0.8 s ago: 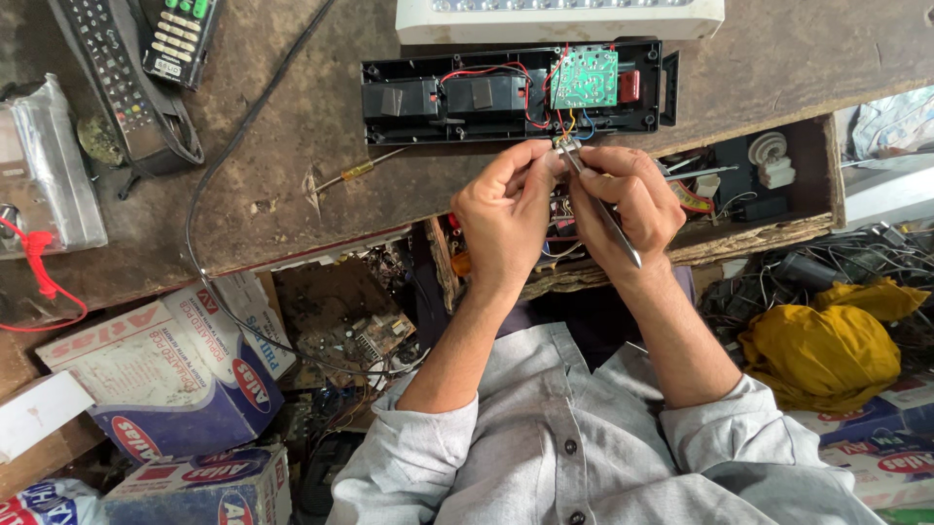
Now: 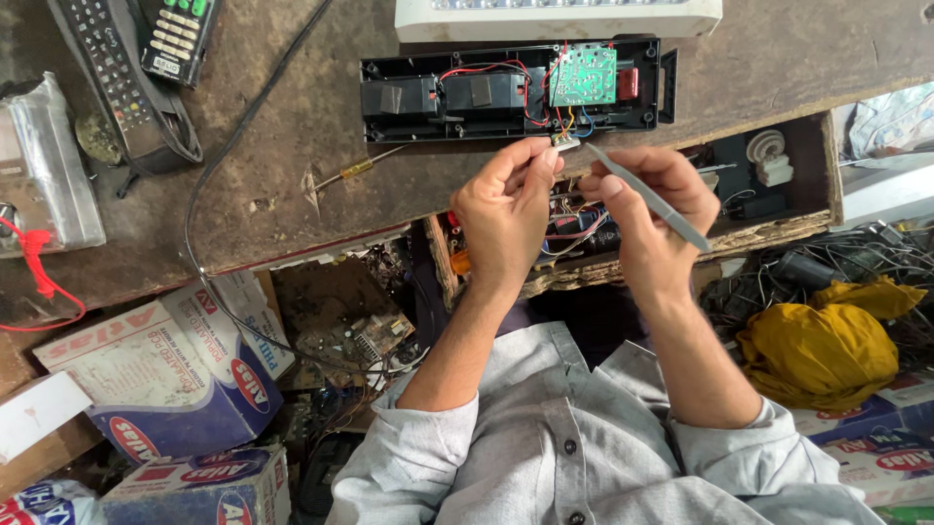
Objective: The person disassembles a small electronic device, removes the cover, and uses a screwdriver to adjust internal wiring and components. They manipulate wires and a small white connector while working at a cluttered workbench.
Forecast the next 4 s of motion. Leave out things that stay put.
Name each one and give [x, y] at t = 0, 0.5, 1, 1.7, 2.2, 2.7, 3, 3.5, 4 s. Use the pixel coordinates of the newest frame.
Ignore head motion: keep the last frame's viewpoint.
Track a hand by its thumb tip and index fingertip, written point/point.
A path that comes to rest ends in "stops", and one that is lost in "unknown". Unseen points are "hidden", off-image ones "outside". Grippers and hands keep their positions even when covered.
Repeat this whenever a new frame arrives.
metal tweezers: [648, 197] [600, 212] [600, 208] [593, 210] [604, 211] stops
right hand: [609, 179]/[616, 164] [572, 178]/[589, 176] [570, 174]/[588, 175] [570, 179]/[583, 185] [575, 177]/[594, 182] stops

